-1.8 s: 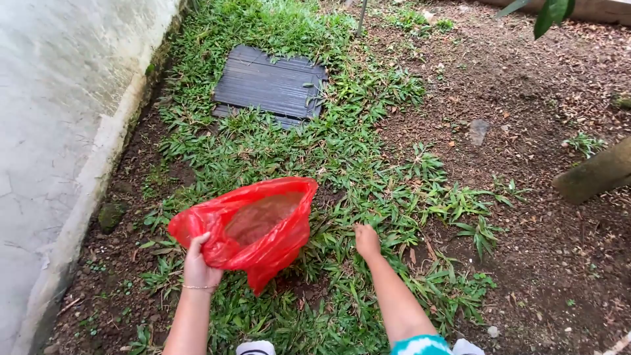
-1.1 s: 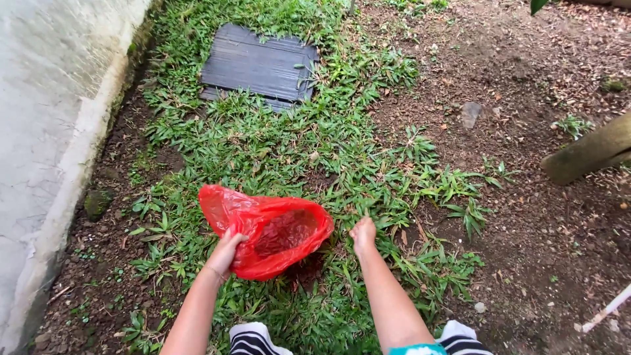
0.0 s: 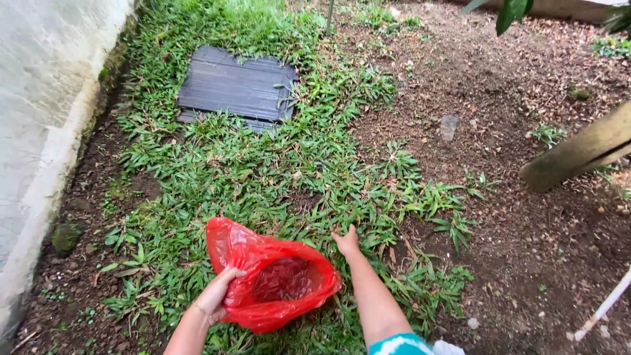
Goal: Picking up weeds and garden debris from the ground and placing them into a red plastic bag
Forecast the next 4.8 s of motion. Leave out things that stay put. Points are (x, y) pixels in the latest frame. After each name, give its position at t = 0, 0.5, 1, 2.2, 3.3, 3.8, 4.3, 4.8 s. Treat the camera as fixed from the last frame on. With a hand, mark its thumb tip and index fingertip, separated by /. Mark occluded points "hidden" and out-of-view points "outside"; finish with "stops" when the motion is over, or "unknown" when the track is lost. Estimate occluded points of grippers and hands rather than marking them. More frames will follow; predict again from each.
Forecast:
red plastic bag: (271, 276) (272, 272) (280, 279) (152, 327) outside outside outside outside
leafy green weed sprig: hidden hidden hidden hidden (138, 265) (143, 267) (134, 267) (172, 270)
left hand: (248, 273)/(249, 273) (252, 270)/(254, 263) (262, 274)/(263, 251) outside/(106, 339) outside outside outside outside
right hand: (332, 232)/(353, 224) (340, 232)/(334, 233) (276, 282)/(277, 281) (162, 340)/(164, 342) (149, 263)/(154, 255) (144, 261)/(150, 260) (135, 266)/(141, 264) (177, 260)/(172, 268)

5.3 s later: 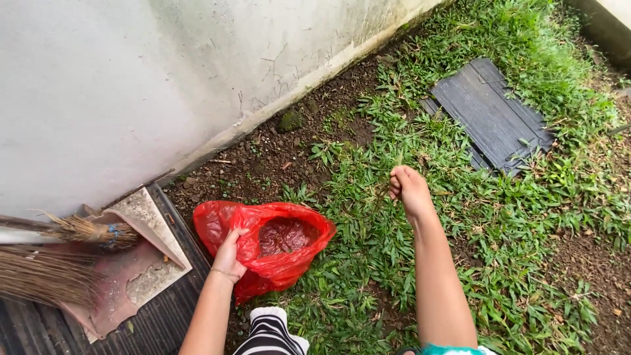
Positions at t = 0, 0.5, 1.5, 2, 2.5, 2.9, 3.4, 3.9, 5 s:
red plastic bag: (266, 245) (299, 236) (320, 151) (303, 172) (301, 162) (291, 159) (308, 178) (300, 178) (298, 182)
leafy green weed sprig: (393, 179) (291, 234) (356, 129) (329, 163) (327, 150) (312, 139) (336, 163) (325, 160) (323, 163)
left hand: (250, 232)/(249, 224) (266, 226)/(271, 218) (246, 158)/(234, 145) (258, 187)/(257, 185) (251, 181)/(251, 181) (250, 184)/(251, 184) (258, 188)/(262, 189) (269, 199)/(243, 185) (266, 201)/(255, 198)
right hand: (400, 170)/(393, 175) (283, 247)/(278, 247) (355, 161)/(354, 165) (315, 285)/(308, 265) (287, 291)/(292, 297) (294, 287)/(310, 280) (303, 307)/(296, 306) (295, 293)/(296, 299) (314, 238)/(327, 229)

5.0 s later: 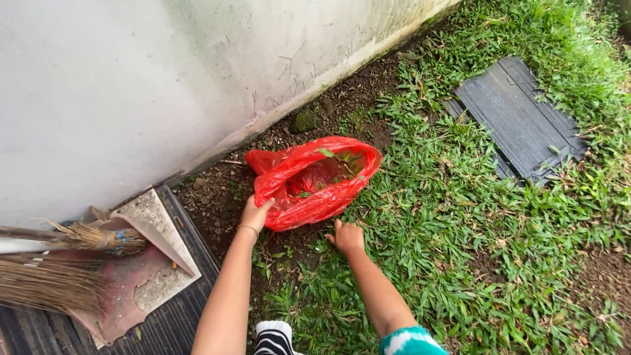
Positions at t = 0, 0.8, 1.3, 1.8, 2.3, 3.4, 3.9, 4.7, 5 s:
red plastic bag: (314, 180) (322, 183) (308, 197) (318, 199) (299, 203) (272, 206) (289, 198) (336, 211) (326, 210)
left hand: (281, 199)/(269, 195) (283, 201)/(273, 185) (272, 210)/(238, 178) (283, 178)/(280, 162) (249, 203)/(246, 199) (226, 210)/(221, 204) (246, 201)/(242, 195) (291, 201)/(289, 197) (282, 204)/(282, 201)
right hand: (327, 237)/(340, 228) (322, 186)/(321, 182) (321, 208)/(319, 178) (306, 261)/(302, 234) (332, 211)/(345, 172) (362, 202)/(360, 201) (318, 204)/(308, 197) (392, 185)/(403, 184) (391, 185)/(385, 188)

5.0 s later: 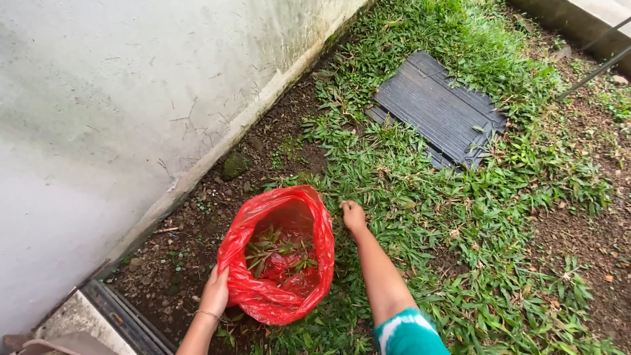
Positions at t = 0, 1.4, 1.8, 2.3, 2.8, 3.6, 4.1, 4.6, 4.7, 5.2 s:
red plastic bag: (277, 254) (271, 258) (285, 259) (237, 247) (217, 239) (251, 251) (222, 260) (221, 314) (215, 322) (211, 320)
left hand: (226, 265)/(228, 258) (220, 271)/(224, 265) (235, 267)/(236, 260) (186, 274)/(182, 272) (164, 277)/(162, 274) (205, 279)/(202, 271) (167, 296)/(167, 283) (160, 342)/(161, 330) (152, 353)/(154, 339) outside/(158, 345)
right hand: (343, 202)/(339, 206) (363, 213)/(347, 189) (363, 209)/(362, 211) (373, 223)/(380, 213) (332, 259)/(342, 264) (268, 259)/(273, 253) (246, 280)/(230, 267) (297, 322)/(295, 301) (297, 317)/(294, 301) (318, 288)/(312, 300)

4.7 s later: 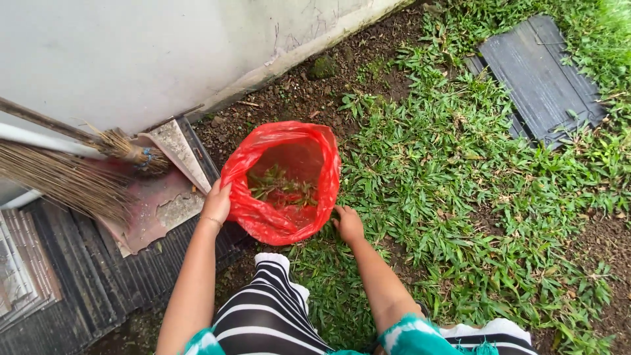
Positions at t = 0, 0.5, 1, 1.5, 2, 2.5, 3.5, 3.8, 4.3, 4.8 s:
red plastic bag: (282, 182) (278, 181) (292, 177) (289, 175) (299, 178) (371, 148) (419, 146) (420, 150) (414, 150) (406, 152)
left hand: (233, 181)/(232, 175) (233, 186)/(232, 183) (244, 183)/(242, 177) (242, 185)/(238, 179) (253, 182)/(252, 175) (325, 134)/(321, 128) (377, 157)/(368, 134) (377, 160)/(372, 137) (373, 160)/(368, 137) (365, 154)/(362, 138)
right hand: (332, 220)/(334, 207) (363, 200)/(355, 206) (336, 172)/(321, 147) (315, 261)/(322, 268) (377, 144)/(367, 158) (437, 167)/(427, 160) (489, 227)/(476, 227) (452, 205)/(454, 219) (462, 190)/(448, 201) (443, 161)/(449, 164)

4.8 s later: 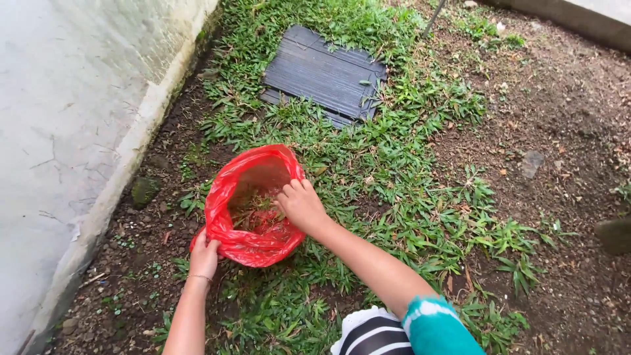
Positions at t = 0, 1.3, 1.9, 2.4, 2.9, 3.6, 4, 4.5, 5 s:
red plastic bag: (256, 206) (242, 191) (248, 187) (243, 192) (236, 200) (239, 202) (233, 199) (238, 203) (217, 208)
small tuft of dry grass: hidden hidden (329, 144) (250, 189) hidden hidden hidden hidden hidden
weed clump with roots: hidden hidden hidden hidden (313, 169) (303, 179) (318, 191) (217, 176) (230, 204)
left hand: (221, 239)/(211, 225) (212, 217)/(210, 202) (221, 211)/(218, 199) (214, 222)/(210, 205) (204, 235)/(197, 218) (207, 236)/(203, 217) (202, 234)/(198, 217) (205, 232)/(194, 217) (179, 241)/(172, 223)
right hand: (277, 203)/(284, 200) (311, 152)/(332, 138) (336, 140)/(331, 141) (260, 182)/(254, 161) (301, 177)/(316, 159) (302, 173)/(306, 176) (319, 185)/(321, 195) (227, 177)/(234, 169) (291, 142)/(298, 145)

